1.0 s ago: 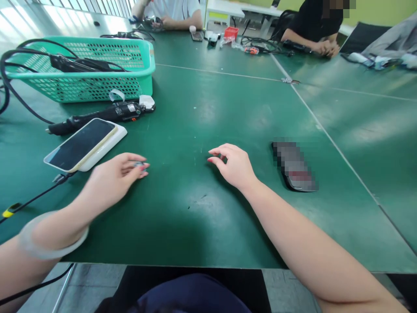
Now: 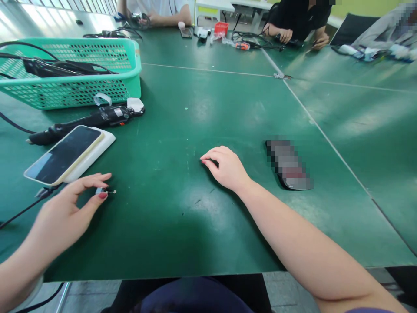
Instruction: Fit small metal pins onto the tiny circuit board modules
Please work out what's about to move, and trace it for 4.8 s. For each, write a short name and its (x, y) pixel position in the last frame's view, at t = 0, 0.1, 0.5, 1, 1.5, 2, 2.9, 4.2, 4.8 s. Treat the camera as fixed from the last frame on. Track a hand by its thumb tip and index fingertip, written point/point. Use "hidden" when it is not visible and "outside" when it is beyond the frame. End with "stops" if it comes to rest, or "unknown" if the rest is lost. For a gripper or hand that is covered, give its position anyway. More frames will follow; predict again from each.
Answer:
tiny blue-grey circuit board module: (100, 191) (113, 190) (191, 152) (190, 158) (190, 157) (200, 163) (200, 162) (191, 155) (194, 157)
small metal pin with black tip: hidden hidden (199, 178) (199, 178) (201, 169) (203, 161) (203, 162) hidden hidden
left hand: (107, 188)/(107, 188) (121, 188)/(119, 189) (196, 150)/(195, 153) (192, 151)/(194, 149) (190, 155)/(192, 150) (201, 162)/(206, 156) (204, 168)/(207, 152) (193, 153)/(192, 150) (197, 158)/(195, 149)
right hand: (204, 160)/(200, 163) (203, 160)/(199, 163) (212, 157)/(205, 159) (216, 161)/(205, 162) (209, 176)/(206, 182) (201, 160)/(206, 163) (206, 160)/(204, 162) (216, 159)/(213, 163) (207, 156)/(206, 158)

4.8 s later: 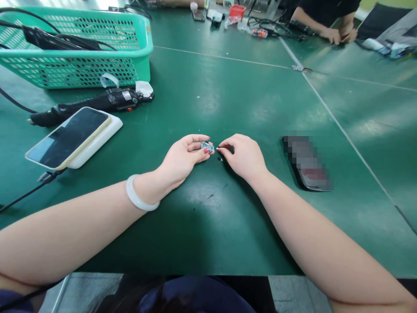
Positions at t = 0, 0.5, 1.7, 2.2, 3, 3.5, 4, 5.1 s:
tiny blue-grey circuit board module: (208, 148) (209, 152) (201, 141) (203, 143) (211, 151) (208, 144) stops
left hand: (212, 149)/(209, 140) (218, 158)/(211, 149) (203, 141)/(201, 135) (205, 143)/(208, 136) (217, 151)/(214, 148) (204, 144)/(205, 141) (208, 144)/(206, 141) (215, 149)/(203, 146)
right hand: (220, 148)/(219, 150) (217, 151)/(215, 156) (206, 151)/(206, 154) (222, 144)/(215, 151) (219, 147)/(212, 154) (222, 154)/(220, 154) (217, 158)/(216, 159) (219, 148)/(210, 150)

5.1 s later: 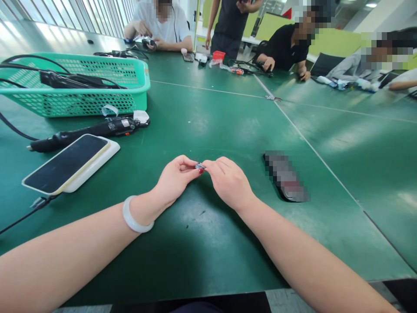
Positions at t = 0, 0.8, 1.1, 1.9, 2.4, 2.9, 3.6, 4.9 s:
right hand: (209, 168)/(201, 170) (219, 175)/(211, 181) (220, 171)/(213, 175) (217, 174)/(215, 179) (215, 175)/(215, 179) (215, 172)/(211, 171) (216, 171)/(214, 173) (211, 168)/(207, 172)

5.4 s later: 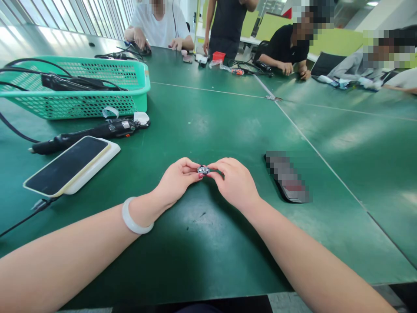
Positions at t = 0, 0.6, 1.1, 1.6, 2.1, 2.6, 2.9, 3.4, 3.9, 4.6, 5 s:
tiny blue-grey circuit board module: (203, 170) (195, 169) (103, 192) (98, 200) (115, 192) (131, 184) (190, 155) (193, 162) (193, 160) (197, 165) (201, 168)
left hand: (206, 174)/(198, 169) (199, 169)/(194, 167) (111, 194)/(110, 188) (106, 198)/(109, 195) unknown
right hand: (209, 172)/(207, 170) (199, 174)/(200, 171) (207, 171)/(206, 167) (208, 170)/(206, 168) (208, 170)/(206, 168) (207, 171)/(204, 169) (215, 168)/(208, 168) (213, 171)/(206, 173) (206, 176)/(199, 177) (214, 172)/(210, 172) (215, 167)/(213, 163)

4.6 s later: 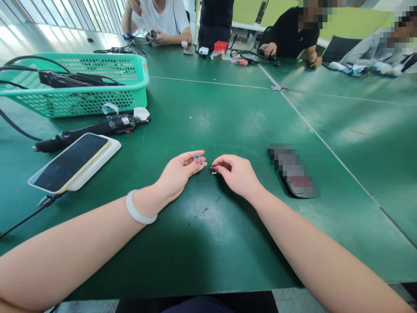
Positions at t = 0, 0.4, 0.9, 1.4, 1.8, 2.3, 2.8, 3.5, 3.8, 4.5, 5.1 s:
tiny blue-grey circuit board module: (198, 160) (202, 163) (204, 165) (205, 166) (206, 166) (205, 166) (204, 167) (206, 167) (203, 164) (194, 156) (203, 164)
left hand: (202, 160)/(204, 153) (210, 168)/(207, 152) (212, 175)/(211, 155) (213, 172)/(213, 156) (212, 172)/(213, 157) (211, 172)/(213, 156) (210, 172)/(210, 156) (212, 176)/(213, 158) (210, 167)/(213, 158) (198, 157)/(200, 150) (209, 166)/(207, 158)
right hand: (215, 167)/(211, 168) (216, 161)/(215, 158) (213, 164)/(210, 164) (212, 165)/(209, 170) (213, 165)/(208, 169) (213, 166)/(209, 169) (211, 168)/(209, 170) (212, 167)/(212, 169) (210, 165)/(210, 167) (215, 172)/(213, 172) (211, 164)/(209, 168)

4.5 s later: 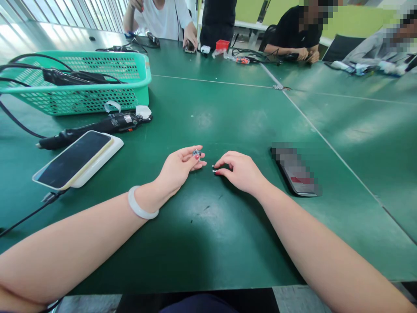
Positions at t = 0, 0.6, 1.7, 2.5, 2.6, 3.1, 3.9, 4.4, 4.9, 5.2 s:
tiny blue-grey circuit board module: (196, 154) (205, 162) (192, 150) (202, 158) (202, 158) (200, 156) (200, 157) (201, 157) (203, 159) (208, 167)
left hand: (200, 154)/(202, 148) (211, 164)/(209, 156) (196, 150)/(190, 146) (211, 161)/(204, 154) (211, 162)/(204, 155) (207, 157)/(202, 150) (205, 159)/(204, 148) (206, 159)/(204, 146) (209, 163)/(208, 151) (215, 172)/(216, 166)
right hand: (217, 170)/(215, 170) (213, 161)/(211, 166) (200, 169)/(198, 164) (209, 157)/(209, 161) (209, 157)/(208, 160) (215, 157)/(207, 156) (225, 158)/(220, 162) (219, 164)/(217, 169) (220, 159)/(216, 165) (217, 161)/(213, 169)

